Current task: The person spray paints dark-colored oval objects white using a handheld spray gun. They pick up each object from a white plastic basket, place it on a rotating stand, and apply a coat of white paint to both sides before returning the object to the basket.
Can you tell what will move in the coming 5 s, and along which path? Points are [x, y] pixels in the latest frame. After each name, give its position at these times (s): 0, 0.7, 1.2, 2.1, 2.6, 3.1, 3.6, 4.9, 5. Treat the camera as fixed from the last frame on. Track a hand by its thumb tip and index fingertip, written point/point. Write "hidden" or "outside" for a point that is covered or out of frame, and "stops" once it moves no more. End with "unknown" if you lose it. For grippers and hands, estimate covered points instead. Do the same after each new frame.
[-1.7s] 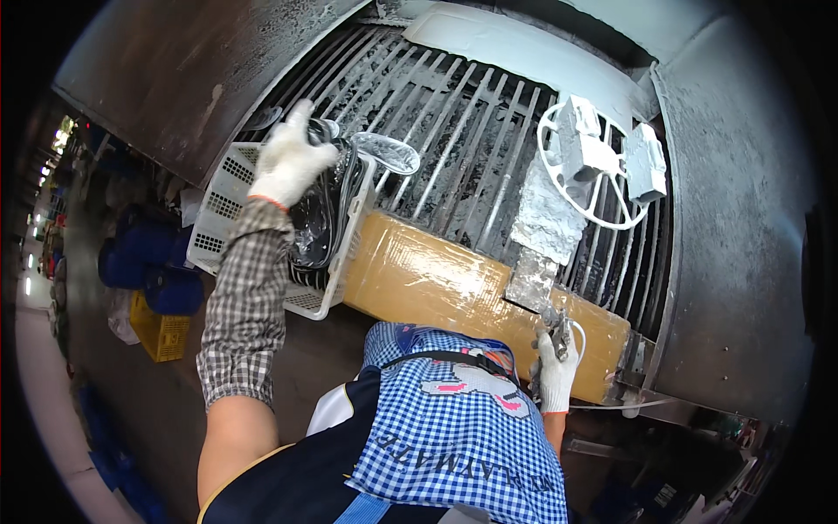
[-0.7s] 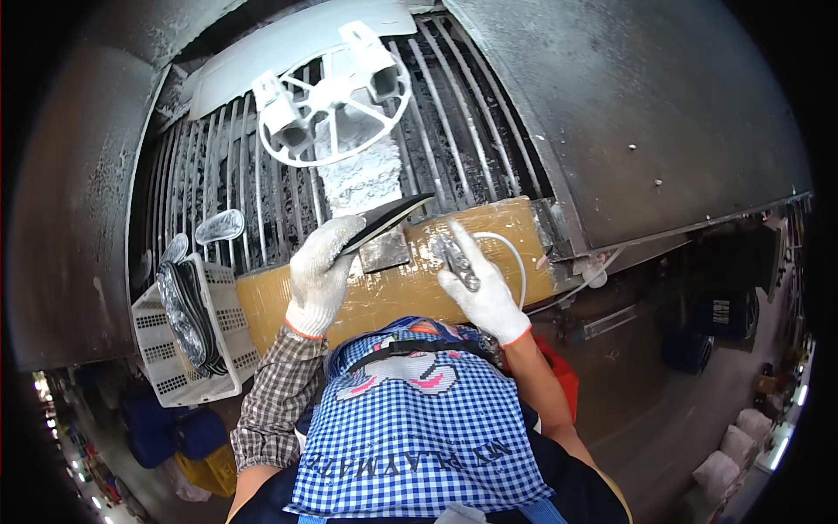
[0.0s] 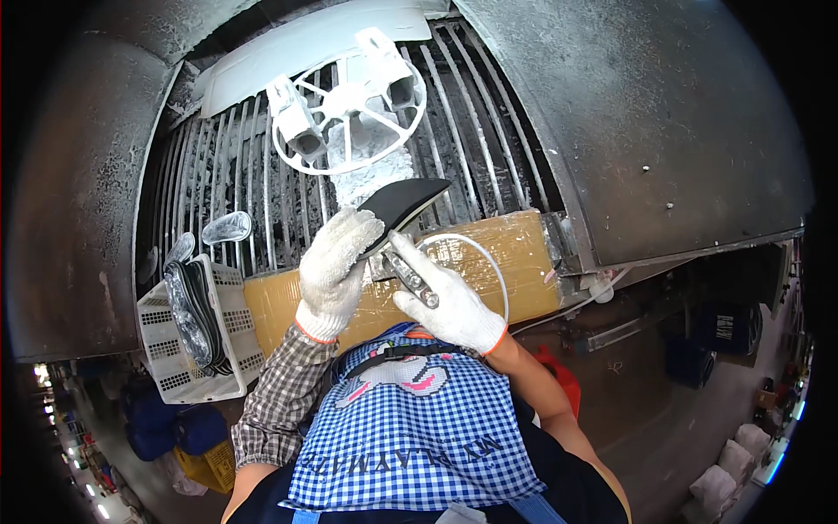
metal spray gun: [407, 274] [462, 232] [489, 244] [487, 244] [490, 235] [467, 232] [467, 235] [312, 133] [322, 124]
plastic-wrapped oval shoe sole: [390, 212] [365, 183] [288, 53] [313, 63] [311, 65] [312, 63] [314, 63] [303, 69] [303, 69]
white wheel-shaped rotating stand: [348, 107] [348, 107] [348, 107] [348, 107] [348, 107] [348, 107] [348, 107] [333, 118] [331, 119]
left hand: [360, 255]/[375, 226] [316, 212]/[305, 180] [229, 70]/[233, 55] [255, 83]/[252, 77] [236, 112]/[216, 102] [315, 87]/[288, 78] [290, 95]/[297, 80] [339, 168]/[345, 151] [336, 168]/[346, 151]
right hand: [402, 296]/[396, 235] [447, 246]/[460, 207] [473, 251]/[484, 221] [473, 253]/[482, 219] [475, 245]/[484, 211] [451, 243]/[461, 206] [451, 245]/[461, 208] [304, 155]/[303, 101] [311, 147]/[313, 95]

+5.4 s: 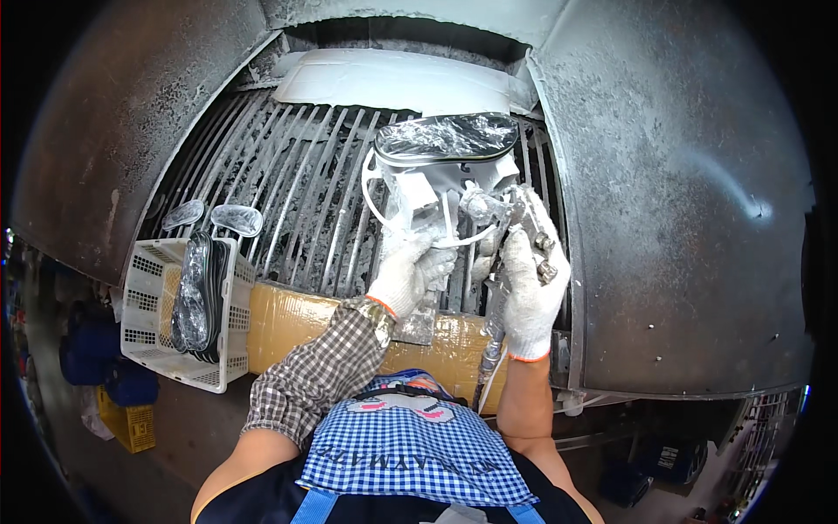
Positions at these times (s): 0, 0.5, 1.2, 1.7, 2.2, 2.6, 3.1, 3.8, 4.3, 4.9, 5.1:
metal spray gun: [516, 225] [547, 228] [576, 231] [591, 247] [591, 256] [577, 269] [548, 248] [534, 217] [513, 227] [560, 222] [570, 230]
left hand: [426, 237]/[434, 226] [422, 234]/[433, 225] [387, 228]/[407, 224] [352, 216]/[366, 213] [400, 234]/[415, 229] [368, 223]/[385, 217] [330, 192]/[351, 193] [317, 158]/[333, 163] [345, 206]/[367, 210] [359, 215]/[389, 213] [354, 211]/[383, 212]
right hand: [508, 234]/[516, 195] [543, 230]/[550, 200] [580, 230]/[583, 203] [594, 248]/[600, 218] [593, 257]/[596, 227] [588, 272]/[587, 237] [554, 256]/[549, 219] [528, 219]/[539, 187] [504, 235]/[513, 198] [554, 226]/[565, 196] [561, 232]/[577, 203]

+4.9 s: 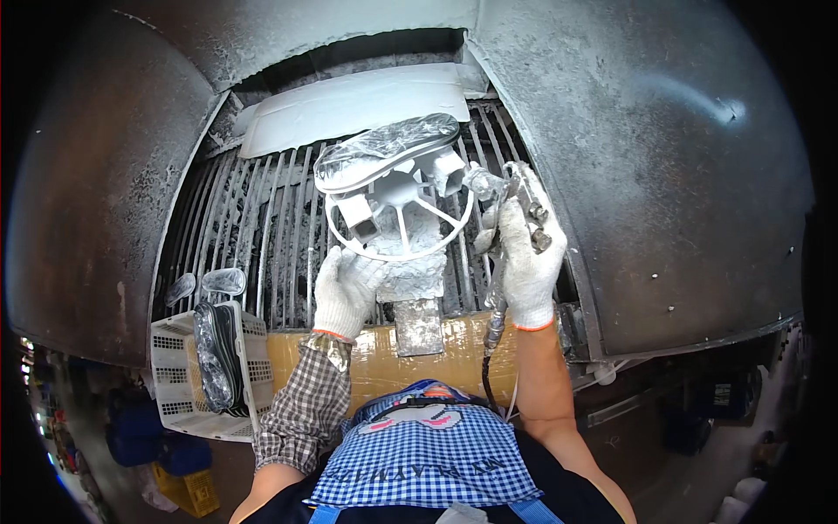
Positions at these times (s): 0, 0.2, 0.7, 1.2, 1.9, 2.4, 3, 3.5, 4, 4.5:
metal spray gun: [513, 199] [525, 204] [548, 215] [545, 238] [546, 246] [496, 258] [512, 213] [493, 229] [475, 252] [501, 238]
left hand: [334, 248]/[362, 238] [327, 246]/[356, 239] [302, 242]/[327, 235] [352, 248]/[382, 243] [304, 243]/[331, 238] [305, 249]/[328, 245] [337, 253]/[370, 244] [327, 249]/[361, 239] [337, 256]/[365, 247] [368, 270]/[387, 264]
right hand: [505, 205]/[513, 171] [513, 209]/[527, 173] [541, 219]/[553, 185] [544, 246]/[550, 204] [549, 254]/[547, 215] [498, 272]/[496, 224] [509, 221]/[512, 185] [489, 243]/[500, 198] [479, 271]/[476, 214] [496, 250]/[504, 207]

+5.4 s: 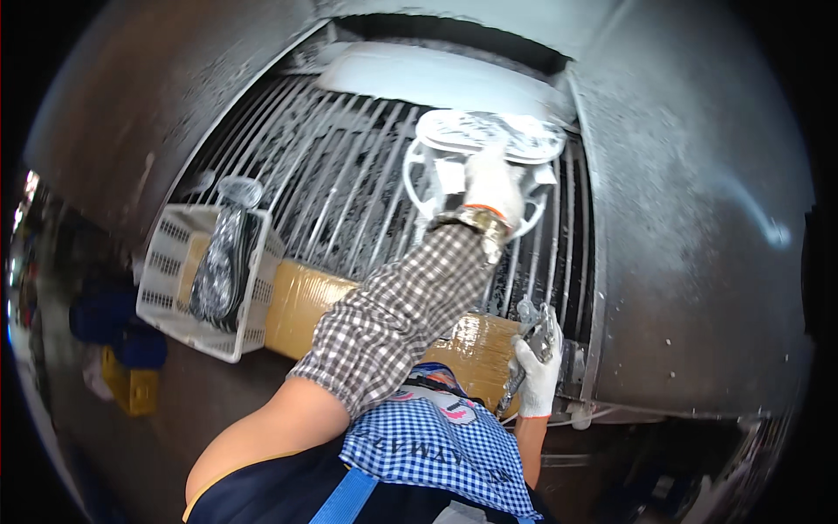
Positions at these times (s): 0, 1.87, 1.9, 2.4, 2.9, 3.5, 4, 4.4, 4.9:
metal spray gun: [537, 330] [492, 323] [491, 323] [500, 331] [503, 335] [467, 336] [459, 336] [494, 314] [480, 325]
plastic-wrapped oval shoe sole: [219, 265] [219, 265] [219, 265] [225, 254] [223, 248] [401, 285] [450, 295] [449, 290] [456, 286]
left hand: [521, 148]/[511, 135] [286, 282]/[254, 258] [269, 285]/[228, 259] [235, 302]/[193, 278] [205, 281]/[204, 270] [353, 299]/[372, 296] [407, 303]/[420, 296] [407, 301]/[417, 280] [414, 299]/[424, 276]
right hand: [520, 339]/[545, 309] [481, 336]/[488, 322] [480, 336]/[487, 322] [487, 342]/[495, 323] [492, 344]/[505, 319] [455, 353]/[470, 307] [447, 351]/[467, 296] [479, 325]/[505, 277] [463, 334]/[487, 283]

